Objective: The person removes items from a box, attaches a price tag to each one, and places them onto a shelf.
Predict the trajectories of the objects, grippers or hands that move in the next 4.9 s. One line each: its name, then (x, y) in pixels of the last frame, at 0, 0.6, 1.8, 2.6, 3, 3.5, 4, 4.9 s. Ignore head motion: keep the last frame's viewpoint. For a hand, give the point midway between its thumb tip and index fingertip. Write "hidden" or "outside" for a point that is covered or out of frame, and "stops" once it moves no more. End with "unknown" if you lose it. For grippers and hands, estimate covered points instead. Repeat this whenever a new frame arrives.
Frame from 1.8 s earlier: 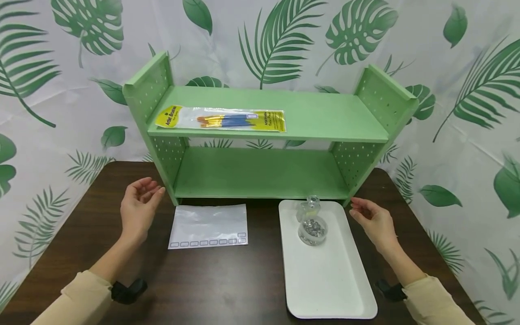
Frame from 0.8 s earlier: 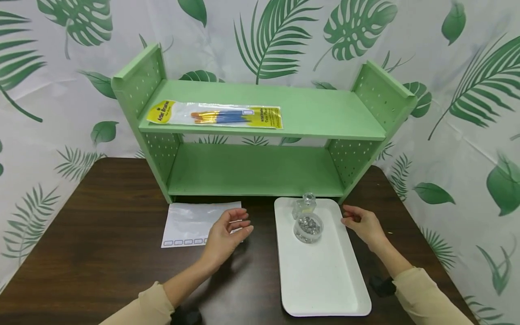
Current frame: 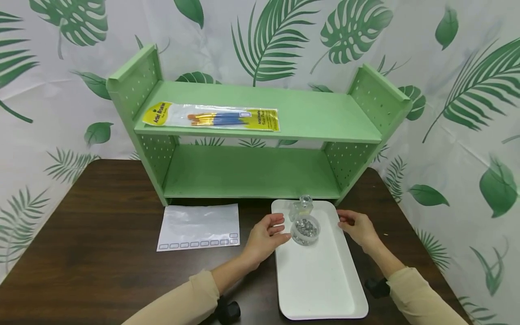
round clear container of metal pins: (305, 230) (305, 230) (305, 228) (306, 229) (307, 230) (311, 236) (302, 232) (231, 256)
left hand: (289, 225) (301, 226) (307, 228) (307, 228) (309, 229) (313, 233) (301, 230) (231, 255)

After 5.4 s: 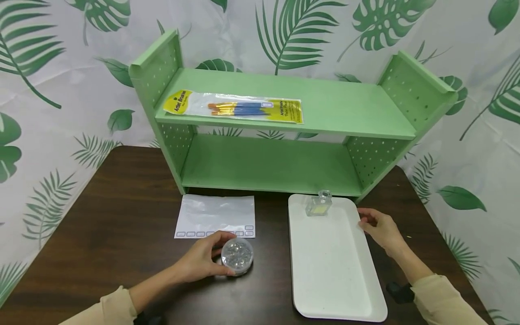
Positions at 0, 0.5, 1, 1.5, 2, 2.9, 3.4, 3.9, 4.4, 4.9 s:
right hand: (361, 217) (361, 217) (361, 217) (366, 216) (372, 210) (344, 201) (288, 202) (260, 210) (255, 209) (253, 210)

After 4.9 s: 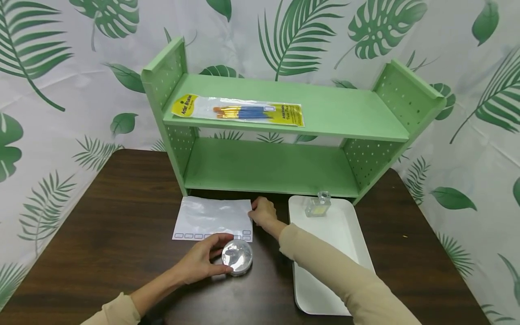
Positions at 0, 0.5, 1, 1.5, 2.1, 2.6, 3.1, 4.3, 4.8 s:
white sheet of price labels: (214, 218) (216, 222) (218, 222) (218, 223) (217, 223) (216, 219) (214, 217) (217, 196) (216, 196)
small blue-bordered price sticker: (247, 232) (251, 233) (252, 233) (252, 233) (252, 234) (250, 233) (250, 230) (246, 219) (245, 220)
left hand: (236, 253) (234, 250) (194, 211) (185, 207) (185, 208) (183, 205) (179, 201) (233, 223) (243, 219)
right hand: (254, 211) (255, 212) (256, 211) (256, 212) (255, 211) (256, 210) (255, 206) (258, 197) (257, 199)

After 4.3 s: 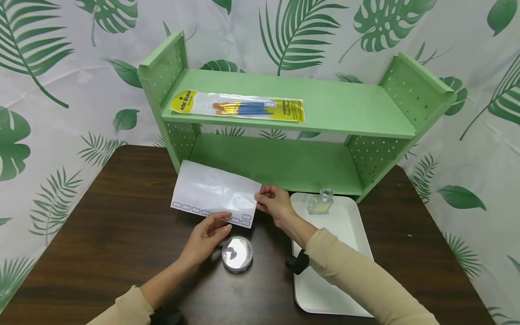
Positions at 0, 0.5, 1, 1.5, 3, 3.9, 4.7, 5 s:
left hand: (233, 221) (243, 217) (244, 218) (245, 219) (242, 220) (243, 221) (243, 223) (241, 226)

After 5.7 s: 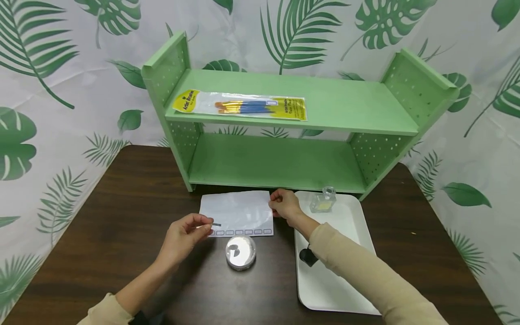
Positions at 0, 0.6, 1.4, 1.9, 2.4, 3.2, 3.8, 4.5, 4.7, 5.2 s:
small blue-bordered price sticker: (216, 224) (228, 220) (243, 233) (245, 257) (240, 264) stops
left hand: (214, 225) (226, 220) (241, 232) (244, 256) (238, 266) stops
right hand: (271, 202) (270, 201) (263, 231) (254, 258) (248, 267) (247, 266) (246, 265) (247, 263) (248, 258) (246, 249)

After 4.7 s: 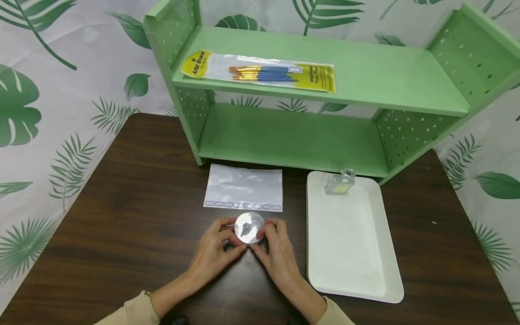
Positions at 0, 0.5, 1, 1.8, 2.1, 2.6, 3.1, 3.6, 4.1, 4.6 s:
left hand: (245, 248) (244, 247) (240, 240) (238, 237) (229, 218) (187, 148) (190, 126) stops
right hand: (258, 241) (257, 231) (257, 231) (258, 228) (258, 227) (258, 228) (258, 228) (257, 229) stops

